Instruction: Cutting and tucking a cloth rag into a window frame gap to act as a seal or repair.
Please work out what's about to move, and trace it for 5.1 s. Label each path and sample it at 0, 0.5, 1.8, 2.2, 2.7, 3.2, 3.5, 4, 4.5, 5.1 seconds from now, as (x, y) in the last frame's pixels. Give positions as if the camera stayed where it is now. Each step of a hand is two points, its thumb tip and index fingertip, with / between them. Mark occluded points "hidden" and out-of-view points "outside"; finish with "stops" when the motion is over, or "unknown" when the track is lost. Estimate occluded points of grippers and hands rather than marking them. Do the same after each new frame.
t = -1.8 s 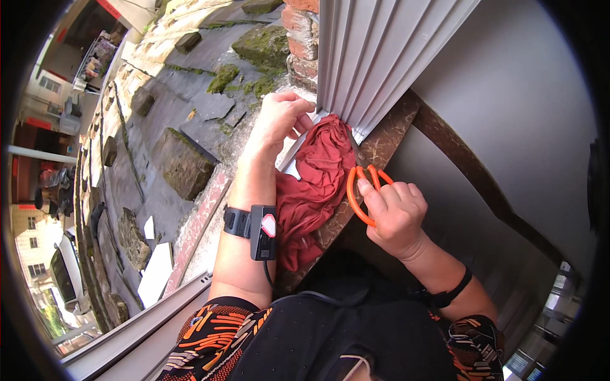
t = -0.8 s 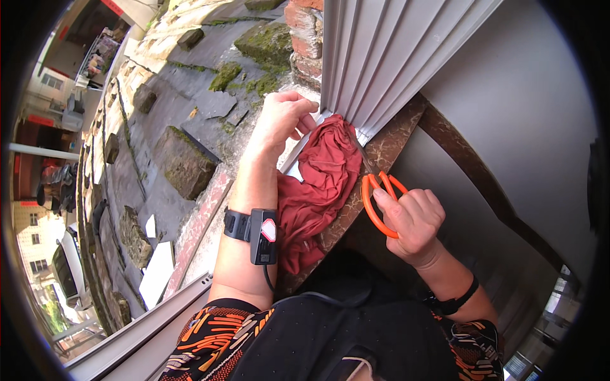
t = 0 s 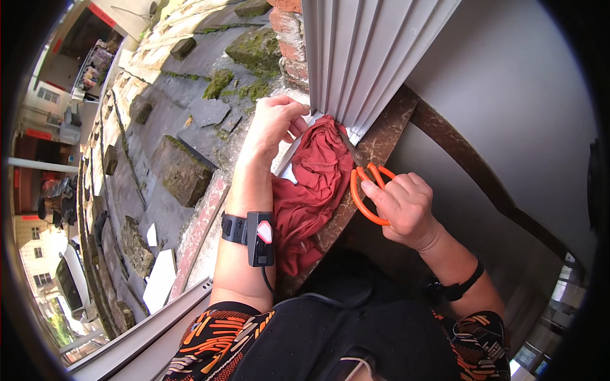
orange-handled scissors: (367, 179) (353, 172) (351, 163) (351, 164) (365, 173) (348, 160) (363, 173) (359, 176) (356, 179) (357, 180)
right hand: (377, 196)/(367, 178) (362, 188)/(350, 169) (363, 180)/(350, 160) (360, 179)/(348, 162) (379, 191)/(365, 170) (357, 174)/(344, 157) (371, 187)/(360, 170) (367, 191)/(358, 172) (364, 199)/(356, 177) (366, 198)/(358, 178)

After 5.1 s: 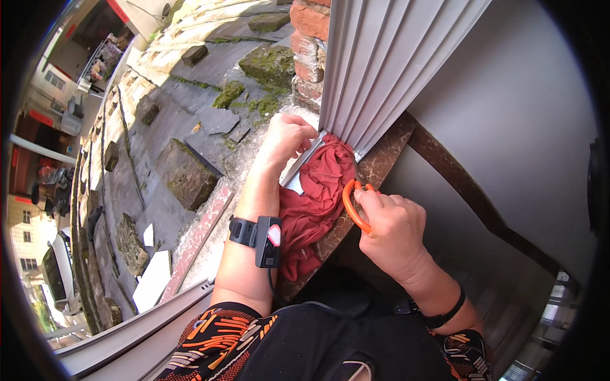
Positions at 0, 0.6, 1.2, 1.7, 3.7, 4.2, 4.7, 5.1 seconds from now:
orange-handled scissors: (358, 193) (370, 194) (350, 192) (350, 192) (356, 179) (348, 186) (363, 171) (440, 225)
left hand: (314, 128)/(314, 131) (316, 129)/(317, 131) (316, 128)/(316, 131) (315, 128)/(315, 131) (316, 129)/(316, 132) (315, 128)/(316, 130) (312, 130)/(311, 132) (314, 151)/(318, 143)
right hand: (366, 210)/(360, 191) (381, 210)/(372, 192) (357, 212)/(346, 190) (353, 211)/(345, 189) (363, 192)/(355, 177) (360, 202)/(352, 184) (372, 189)/(367, 175) (443, 241)/(444, 229)

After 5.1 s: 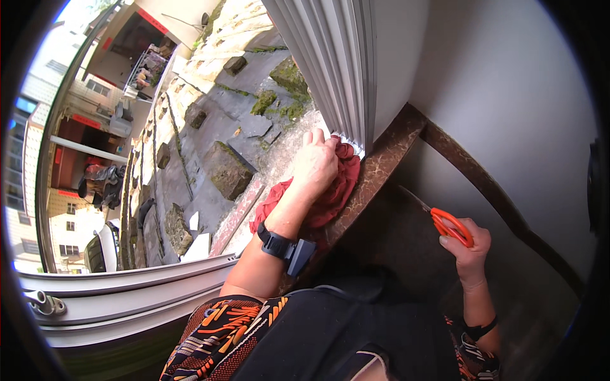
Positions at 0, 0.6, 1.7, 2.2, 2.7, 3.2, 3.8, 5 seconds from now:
orange-handled scissors: (442, 219) (454, 251) (452, 245) (435, 236) (449, 254) (444, 236) (391, 217) (350, 200)
red cloth rag: (329, 195) (329, 200) (325, 198) (293, 200) (298, 205) (315, 192) (306, 205) (293, 201)
left hand: (329, 149)/(334, 142) (329, 163)/(328, 150) (324, 147)/(323, 142) (355, 144)/(349, 142) (358, 159)/(358, 149) (313, 130)/(313, 130) (345, 148)/(343, 143) (344, 160)/(343, 154)
right hand: (444, 236)/(446, 224) (453, 264)/(454, 253) (448, 255)/(450, 247) (434, 246)/(436, 237) (447, 264)/(449, 255) (444, 250)/(446, 238) (397, 232)/(400, 220) (355, 214)/(356, 213)

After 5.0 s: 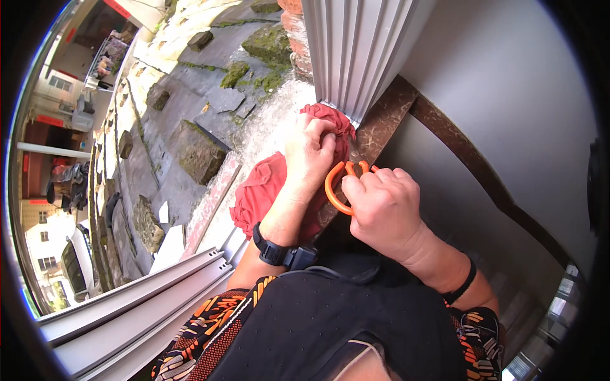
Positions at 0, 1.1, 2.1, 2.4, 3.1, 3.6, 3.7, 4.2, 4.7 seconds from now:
orange-handled scissors: (349, 176) (307, 145) (287, 142) (276, 151) (286, 132) (296, 160) (282, 183) (307, 173) (304, 177)
red cloth rag: (282, 181) (306, 160) stops
left hand: (331, 133)/(331, 127) (287, 109)/(293, 109) (272, 111)/(284, 106) (269, 117)/(283, 110) (269, 113)/(282, 108) (279, 111)/(289, 108) stops
right hand: (355, 192)/(357, 191) (296, 164)/(299, 156) (281, 169)/(286, 137) (261, 173)/(274, 143) (260, 171)/(282, 128) (295, 190)/(291, 161) (289, 206)/(281, 179) (312, 195)/(307, 172) (307, 198)/(298, 174)

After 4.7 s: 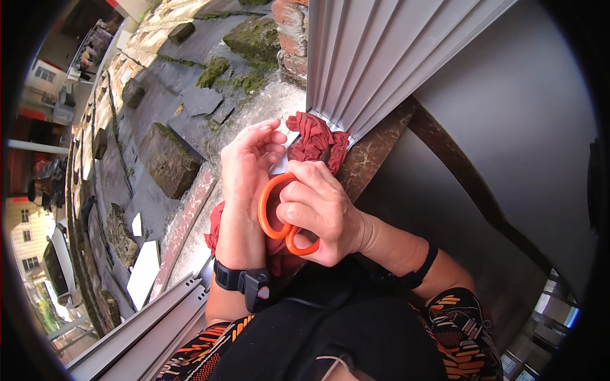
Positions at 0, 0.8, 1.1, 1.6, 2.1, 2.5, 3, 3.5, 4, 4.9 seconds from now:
orange-handled scissors: (291, 208) (322, 209) (350, 204) (333, 192) (322, 192) (341, 198) (380, 181) (339, 193) (343, 196) (341, 198)
right hand: (294, 231)/(284, 207) (319, 233)/(313, 223) (342, 219)/(343, 206) (327, 211)/(323, 197) (321, 213)/(316, 198) (333, 228)/(332, 205) (361, 210)/(365, 186) (347, 213)/(334, 198) (343, 216)/(337, 206) (341, 217)/(333, 206)

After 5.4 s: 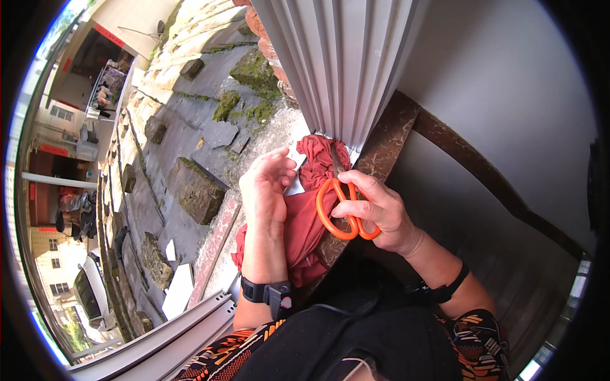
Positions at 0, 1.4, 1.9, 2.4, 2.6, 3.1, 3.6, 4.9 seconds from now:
orange-handled scissors: (345, 198) (355, 206) (354, 196) (342, 198) (346, 203) (337, 197) (330, 190) (333, 195)
right hand: (348, 215)/(338, 206) (356, 227)/(348, 213) (356, 213)/(345, 201) (345, 216)/(333, 203) (348, 223)/(337, 209) (340, 215)/(330, 199) (333, 201)/(323, 191) (341, 203)/(330, 197)

